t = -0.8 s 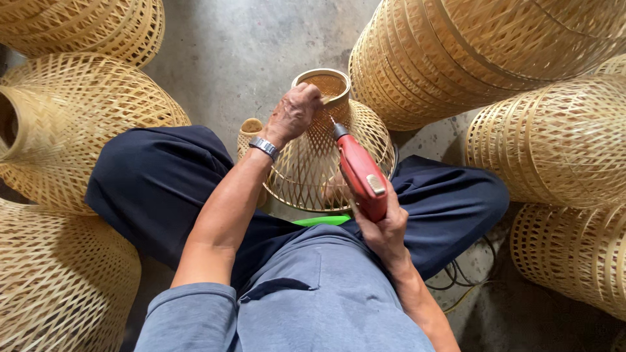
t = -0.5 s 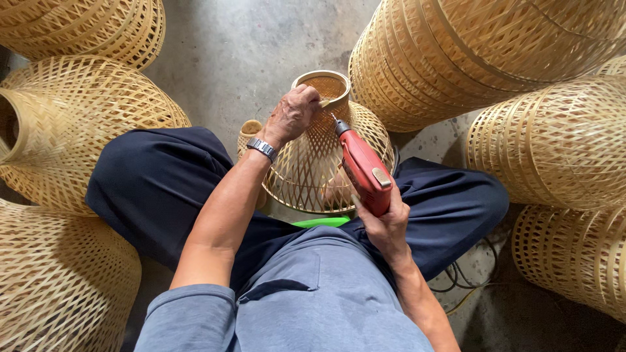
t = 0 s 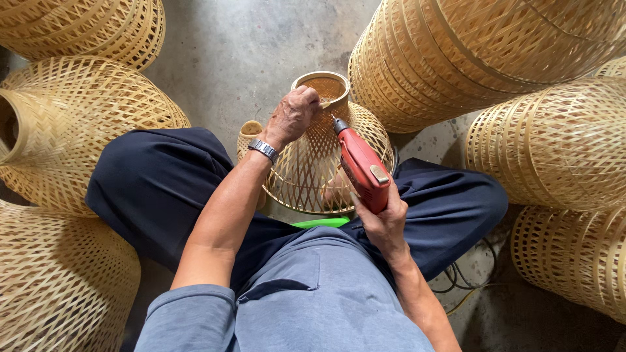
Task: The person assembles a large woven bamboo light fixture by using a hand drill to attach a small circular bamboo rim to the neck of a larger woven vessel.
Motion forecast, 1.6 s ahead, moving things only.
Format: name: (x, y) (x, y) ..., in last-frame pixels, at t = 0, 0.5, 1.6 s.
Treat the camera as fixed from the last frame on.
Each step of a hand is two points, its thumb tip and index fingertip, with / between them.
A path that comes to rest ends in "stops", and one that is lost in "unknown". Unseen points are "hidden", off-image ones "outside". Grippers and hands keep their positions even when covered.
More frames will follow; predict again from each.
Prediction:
red electric hand drill: (362, 166) (351, 160) (400, 184)
right hand: (354, 194)/(374, 168) (344, 190)/(364, 160) (387, 213)/(404, 191)

